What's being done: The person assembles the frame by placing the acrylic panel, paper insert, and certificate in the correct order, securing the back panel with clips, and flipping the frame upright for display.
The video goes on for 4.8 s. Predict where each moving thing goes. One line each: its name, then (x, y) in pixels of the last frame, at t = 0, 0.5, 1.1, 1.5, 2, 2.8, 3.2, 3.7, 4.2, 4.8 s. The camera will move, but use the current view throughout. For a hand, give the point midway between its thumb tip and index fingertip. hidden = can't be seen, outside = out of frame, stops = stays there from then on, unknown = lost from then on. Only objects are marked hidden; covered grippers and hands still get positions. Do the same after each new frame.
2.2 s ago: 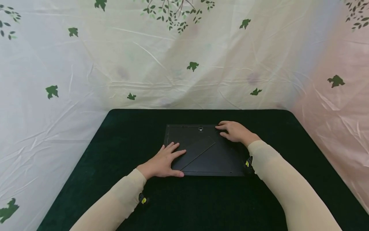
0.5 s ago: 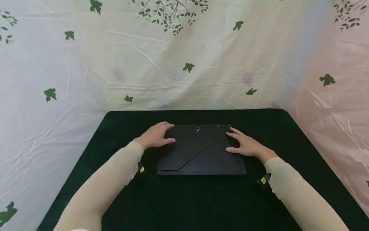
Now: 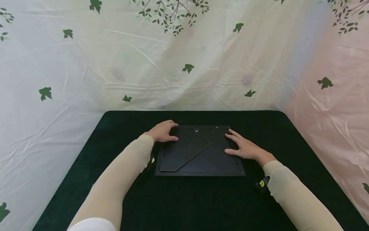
left hand: (179, 132) (180, 133) (180, 133) (180, 134) (180, 134) (166, 133) stops

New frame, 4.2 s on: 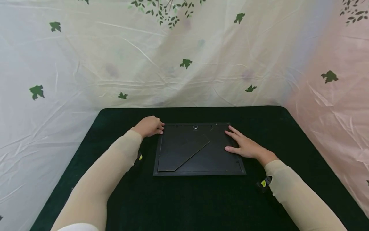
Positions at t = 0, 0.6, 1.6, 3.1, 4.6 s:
left hand: (164, 132) (164, 131) (166, 129) (158, 153) (161, 151)

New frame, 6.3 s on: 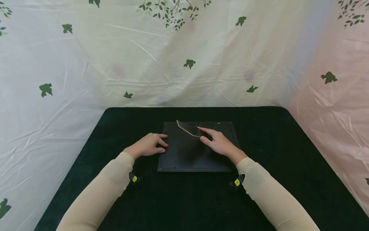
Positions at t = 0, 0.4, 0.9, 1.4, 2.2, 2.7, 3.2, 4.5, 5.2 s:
left hand: (167, 148) (159, 140) (172, 157) (178, 158) (178, 157) (178, 156) (179, 156) (166, 155) (168, 156)

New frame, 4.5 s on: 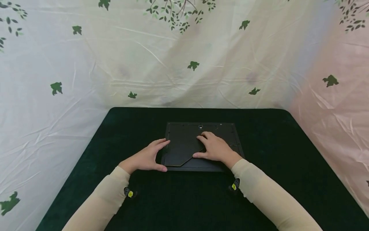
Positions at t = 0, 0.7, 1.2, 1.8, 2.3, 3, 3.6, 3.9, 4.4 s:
right hand: (196, 145) (232, 155) (230, 157) (230, 157) (233, 152) (234, 144) (231, 148) unknown

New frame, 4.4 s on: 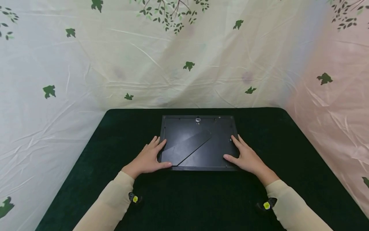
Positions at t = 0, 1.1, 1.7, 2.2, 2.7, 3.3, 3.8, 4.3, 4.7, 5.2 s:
black picture frame: (199, 142) (199, 129) (200, 121) (199, 123) stops
right hand: (229, 145) (229, 135) (230, 128) (228, 129) (230, 115) (232, 108) (235, 111) stops

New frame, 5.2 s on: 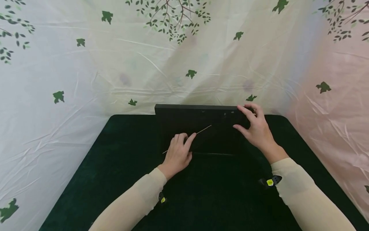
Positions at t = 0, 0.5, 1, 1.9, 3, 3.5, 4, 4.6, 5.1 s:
black picture frame: (200, 130) (205, 123) (205, 121) (202, 127) (202, 130) (199, 129) (196, 129) stops
left hand: (194, 142) (192, 135) (191, 135) (186, 141) (199, 114) (198, 115) (202, 117) (194, 125) (200, 134)
right hand: (237, 117) (234, 117) (229, 123) (224, 138) (231, 140) (222, 147) (208, 151) (205, 157) (199, 161)

